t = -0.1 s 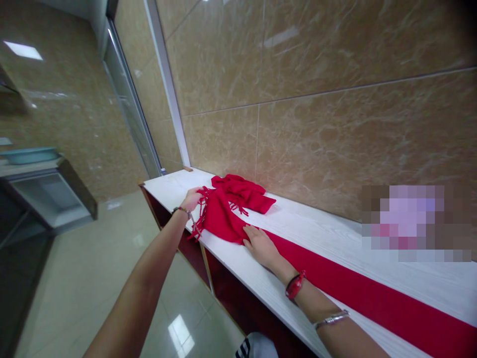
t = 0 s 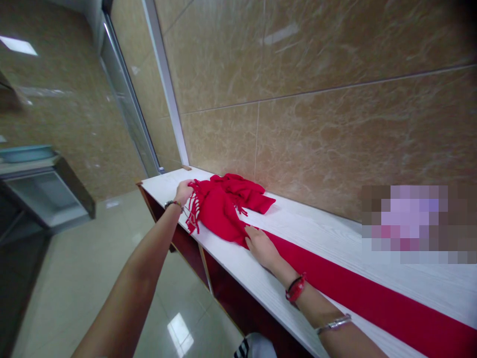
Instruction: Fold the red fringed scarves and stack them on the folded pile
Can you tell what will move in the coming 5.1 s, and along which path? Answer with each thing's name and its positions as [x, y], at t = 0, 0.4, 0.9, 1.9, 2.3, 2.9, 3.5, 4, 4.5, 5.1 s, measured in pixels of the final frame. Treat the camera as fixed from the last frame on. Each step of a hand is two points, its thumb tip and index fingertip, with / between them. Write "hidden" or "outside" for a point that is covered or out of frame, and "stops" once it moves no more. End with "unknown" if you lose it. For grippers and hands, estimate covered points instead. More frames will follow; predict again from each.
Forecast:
long red fringed scarf: [335, 281] [331, 278] [328, 277] [330, 277] [335, 279] [335, 280] [337, 278] [331, 271] [357, 284] [333, 274]
left hand: [196, 188]/[199, 185] [196, 199]/[200, 185] unknown
right hand: [247, 238]/[243, 229] [250, 237]/[242, 227] [248, 239]/[242, 229] [247, 247]/[234, 240] [250, 242]/[242, 232] [250, 246]/[239, 238] [250, 246]/[248, 232] [276, 255]/[273, 238] [305, 267]/[298, 247] [363, 294]/[350, 267]

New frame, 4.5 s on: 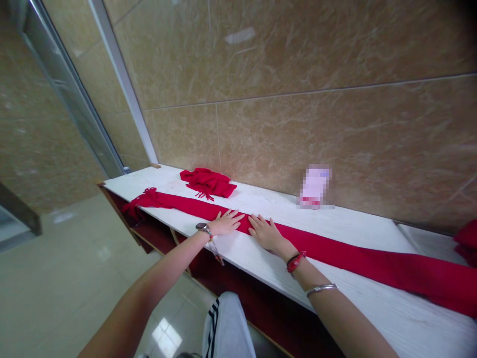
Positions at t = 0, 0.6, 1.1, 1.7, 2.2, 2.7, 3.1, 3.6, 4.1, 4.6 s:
long red fringed scarf: [283, 234] [270, 231] [299, 238] [265, 225] [264, 224] [263, 222] [265, 223] [264, 221] [259, 221] [265, 224]
left hand: [236, 222]/[241, 215] [259, 230]/[262, 220] [292, 235]/[293, 223] [291, 235]/[294, 224] [337, 246]/[343, 237] [333, 245]/[340, 237] [332, 243]/[337, 235] [306, 233]/[312, 227] [316, 237]/[321, 231] [309, 232]/[312, 224]
right hand: [252, 229]/[249, 218] [285, 238]/[281, 225] [324, 249]/[320, 233] outside/[469, 281] [365, 263]/[357, 243] [373, 258]/[365, 242] [442, 264]/[430, 249] [400, 252]/[390, 239] [404, 245]/[396, 233] [350, 260]/[338, 243]

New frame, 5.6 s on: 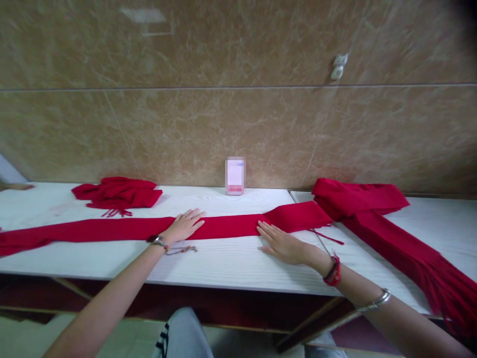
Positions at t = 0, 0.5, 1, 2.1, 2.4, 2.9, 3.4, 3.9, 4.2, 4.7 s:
long red fringed scarf: [209, 227] [216, 227] [213, 227] [213, 227] [213, 221] [247, 185] [234, 225] [228, 224] [224, 226] [224, 229]
left hand: [202, 222]/[204, 213] [204, 229]/[209, 218] [206, 222]/[209, 216] [218, 217]/[219, 218] [218, 211]/[220, 211] [252, 171]/[255, 169] [307, 185]/[310, 182] [281, 228]/[284, 204] [260, 218]/[279, 203] [264, 226]/[287, 213]
right hand: [263, 248]/[257, 229] [231, 244]/[228, 226] [230, 240]/[225, 230] [226, 234]/[225, 235] [228, 229]/[226, 231] [273, 183]/[269, 187] [327, 200]/[314, 195] [328, 210]/[313, 202] stops

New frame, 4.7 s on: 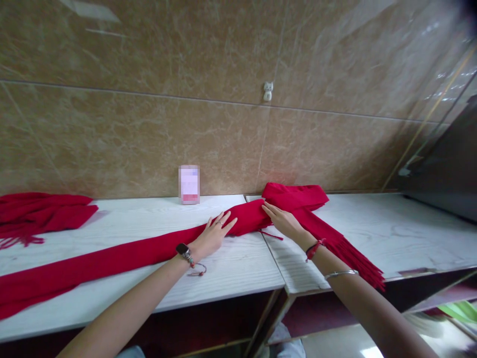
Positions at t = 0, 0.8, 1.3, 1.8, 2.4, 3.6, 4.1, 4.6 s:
left hand: [215, 235]/[236, 220] [217, 232]/[237, 222] [240, 220]/[246, 212] [236, 221]/[241, 211] [238, 224]/[242, 213] [34, 284]/[25, 287] [55, 254]/[64, 236] [17, 271]/[39, 262]
right hand: [273, 215]/[262, 206] [255, 207]/[249, 198] [251, 217]/[246, 212] [256, 199]/[251, 194] [254, 215]/[249, 210] [165, 255]/[158, 244] [174, 247]/[171, 237] [174, 248]/[172, 238]

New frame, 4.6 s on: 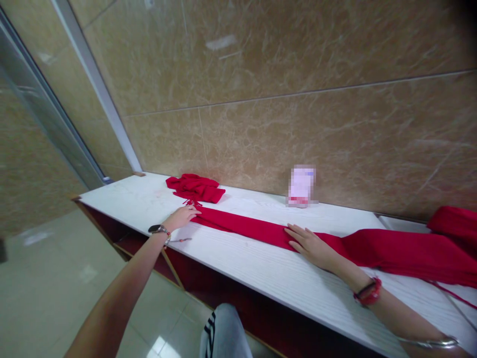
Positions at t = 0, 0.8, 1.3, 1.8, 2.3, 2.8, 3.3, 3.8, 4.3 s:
left hand: [195, 216]/[201, 215] [188, 207]/[195, 204] [187, 205]/[201, 198] [190, 216]/[203, 207] [185, 218]/[193, 207] [228, 221]/[231, 212] [203, 215]/[205, 209] [181, 215]/[190, 213] [172, 210]/[181, 207]
right hand: [289, 243]/[282, 231] [256, 233]/[245, 230] [262, 229]/[246, 221] [259, 236]/[246, 229] [259, 238]/[247, 229] [253, 234]/[248, 222] [256, 236]/[251, 224] [255, 237]/[251, 226] [254, 238]/[249, 227]

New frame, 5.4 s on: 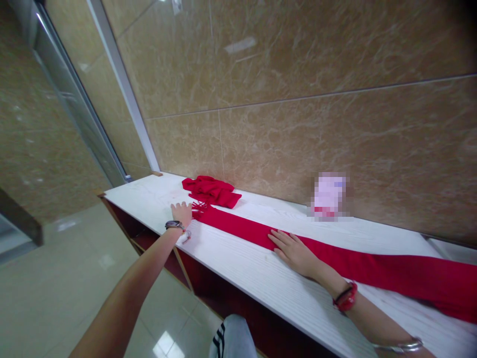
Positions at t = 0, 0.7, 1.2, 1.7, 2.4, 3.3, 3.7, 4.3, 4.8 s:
long red fringed scarf: [306, 247] [306, 247] [307, 247] [305, 246] [307, 247] [312, 244] [310, 243] [312, 246] [316, 247]
left hand: [199, 213]/[199, 207] [192, 218]/[200, 214] [190, 217]/[197, 212] [196, 214]/[200, 208] [232, 224]/[237, 217] [301, 240]/[303, 230] [302, 238]/[303, 230] [305, 243]/[308, 236] [317, 244]/[321, 236]
right hand: [274, 250]/[267, 237] [274, 250]/[268, 237] [275, 250]/[268, 237] [274, 250]/[268, 237] [283, 246]/[278, 233] [406, 276]/[390, 255] unknown

